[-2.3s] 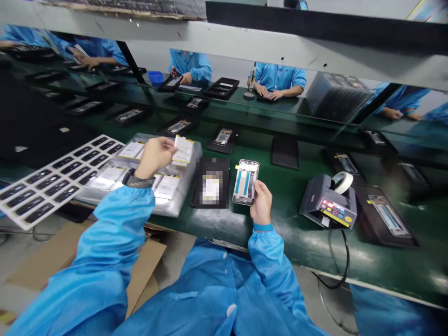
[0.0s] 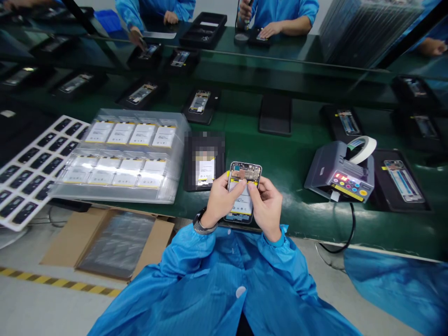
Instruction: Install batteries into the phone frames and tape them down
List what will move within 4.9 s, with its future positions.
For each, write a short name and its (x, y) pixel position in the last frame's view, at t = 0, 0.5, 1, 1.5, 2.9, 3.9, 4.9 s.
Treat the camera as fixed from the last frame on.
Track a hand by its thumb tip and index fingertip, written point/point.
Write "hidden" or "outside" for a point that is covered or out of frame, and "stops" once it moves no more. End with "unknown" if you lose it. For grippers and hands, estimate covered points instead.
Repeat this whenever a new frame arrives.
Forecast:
open phone frame: (242, 192) (244, 195) (246, 196) (247, 197) (258, 184) (261, 171) (262, 174)
white phone battery: (241, 200) (242, 203) (244, 204) (244, 206) (260, 185) (263, 174) (263, 176)
small strip of tape: hidden hidden hidden (333, 195) (330, 209) (271, 193) (264, 193)
left hand: (246, 181)/(245, 178) (245, 183)/(247, 181) (247, 183)/(249, 183) (247, 183)/(248, 186) (258, 186)/(254, 190) (262, 176)/(256, 182) (260, 177)/(255, 183)
right hand: (250, 184)/(249, 178) (251, 185)/(251, 182) (252, 186)/(253, 183) (253, 184)/(253, 185) (339, 195)/(335, 204) (270, 190)/(269, 195) (266, 186)/(267, 185)

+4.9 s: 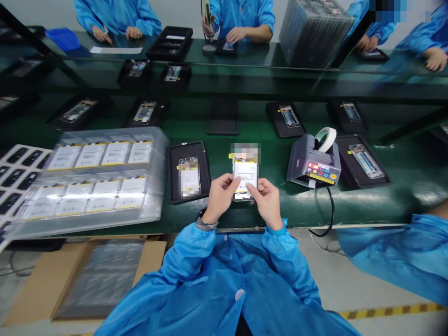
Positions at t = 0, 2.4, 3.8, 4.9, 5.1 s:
open phone frame: (245, 175) (202, 113) stops
open phone frame: (365, 161) (285, 189) (255, 187) stops
black phone tray: (361, 161) (275, 196) (256, 189) stops
white phone battery: (115, 153) (96, 162) (254, 188) (256, 190) (257, 190)
left hand: (241, 178)/(238, 184) (125, 150)/(97, 156) (250, 187)/(245, 194) stops
right hand: (248, 185)/(251, 185) (296, 213)/(298, 204) (263, 206)/(266, 193) stops

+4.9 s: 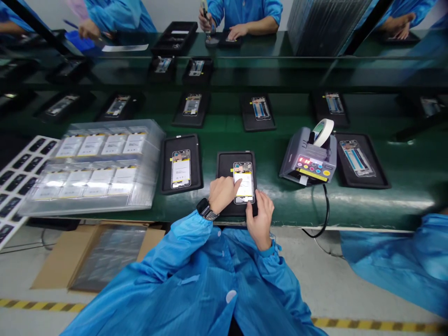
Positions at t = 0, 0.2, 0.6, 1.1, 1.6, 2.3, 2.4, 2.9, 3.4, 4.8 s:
open phone frame: (243, 182) (243, 182) (243, 182) (240, 188) (224, 197) (220, 199) (219, 200) (221, 203) (228, 196) (222, 174)
white phone battery: (243, 185) (243, 185) (244, 183) (239, 190) (222, 204) (217, 206) (217, 208) (219, 211) (228, 198) (222, 177)
small strip of tape: hidden hidden hidden hidden hidden hidden hidden (290, 181) (295, 196) (209, 198)
left hand: (241, 180)/(232, 190) (240, 183)/(234, 189) (245, 184)/(236, 186) (235, 190)/(232, 186) (226, 187)/(229, 186) (223, 189)/(224, 188) (221, 190)/(224, 189) (224, 190)/(226, 188) (227, 192)/(230, 189) (217, 172)/(222, 168)
right hand: (251, 204)/(255, 189) (251, 204)/(255, 189) (250, 204)/(254, 190) (244, 185)/(247, 179) (228, 197)/(233, 189) (225, 190)/(225, 187) (224, 191)/(225, 189) (225, 190)/(228, 192) (312, 186)/(308, 192) (230, 193)/(234, 197)

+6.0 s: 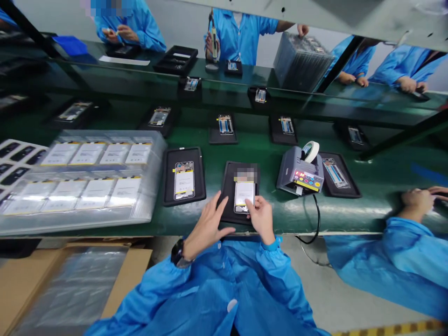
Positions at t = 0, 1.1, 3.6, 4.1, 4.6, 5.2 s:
open phone frame: (244, 190) (267, 119) hidden hidden hidden hidden
black phone tray: (239, 193) (268, 119) hidden hidden hidden hidden
white phone battery: (244, 193) (266, 120) hidden hidden hidden hidden
open phone frame: (225, 124) (225, 124) (197, 118) (190, 119) (183, 121) (178, 159)
white phone battery: hidden hidden (79, 150) (76, 146) (133, 160) (185, 162)
left hand: (233, 222)/(230, 197) (254, 137)/(249, 137) (85, 148)/(62, 150) (69, 143)/(63, 151) (124, 156)/(129, 158) (182, 164)/(175, 160)
right hand: (245, 198)/(248, 202) (263, 204)/(259, 209) (198, 126)/(206, 119) unknown

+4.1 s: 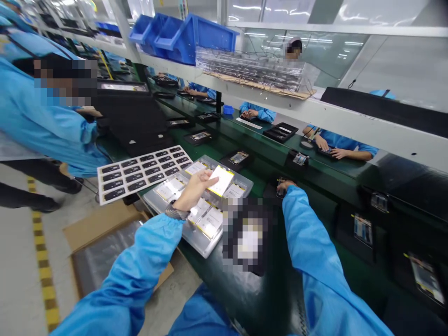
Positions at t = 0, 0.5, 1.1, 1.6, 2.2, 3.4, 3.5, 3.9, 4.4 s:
open phone frame: (282, 184) (277, 183) (289, 241) (302, 288) (301, 310) (308, 325) (308, 324) (309, 324) (302, 325)
white phone battery: (221, 180) (242, 207) (277, 233) (286, 278) (281, 304) (286, 324) (286, 324) (287, 325) (282, 317)
small strip of tape: hidden hidden hidden hidden hidden hidden hidden outside (332, 322)
left hand: (222, 179)/(212, 178) (243, 204)/(238, 200) (276, 235)/(268, 223) (293, 278)/(283, 255) (291, 281)/(284, 274) (294, 300)/(290, 296) (294, 300)/(291, 296) (293, 301)/(291, 299) (292, 302)/(287, 294)

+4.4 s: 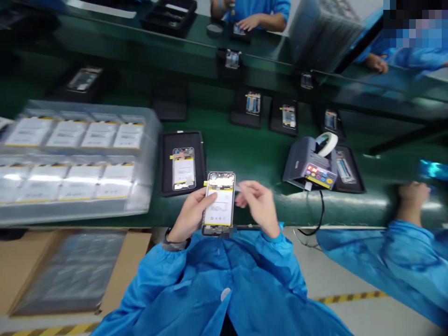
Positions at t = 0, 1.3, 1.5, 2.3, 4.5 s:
open phone frame: (219, 203) (231, 173) (229, 172) (230, 177) hidden
white phone battery: (219, 206) (232, 177) (230, 176) (231, 180) hidden
small strip of tape: (238, 187) (241, 199) (236, 199) hidden hidden
left hand: (221, 193)/(223, 190) (231, 166)/(230, 162) (230, 165)/(229, 161) (234, 182)/(229, 172) (41, 126)/(20, 134)
right hand: (245, 188)/(243, 189) (242, 193)/(244, 197) (239, 193)/(241, 197) (235, 186)/(237, 183) unknown

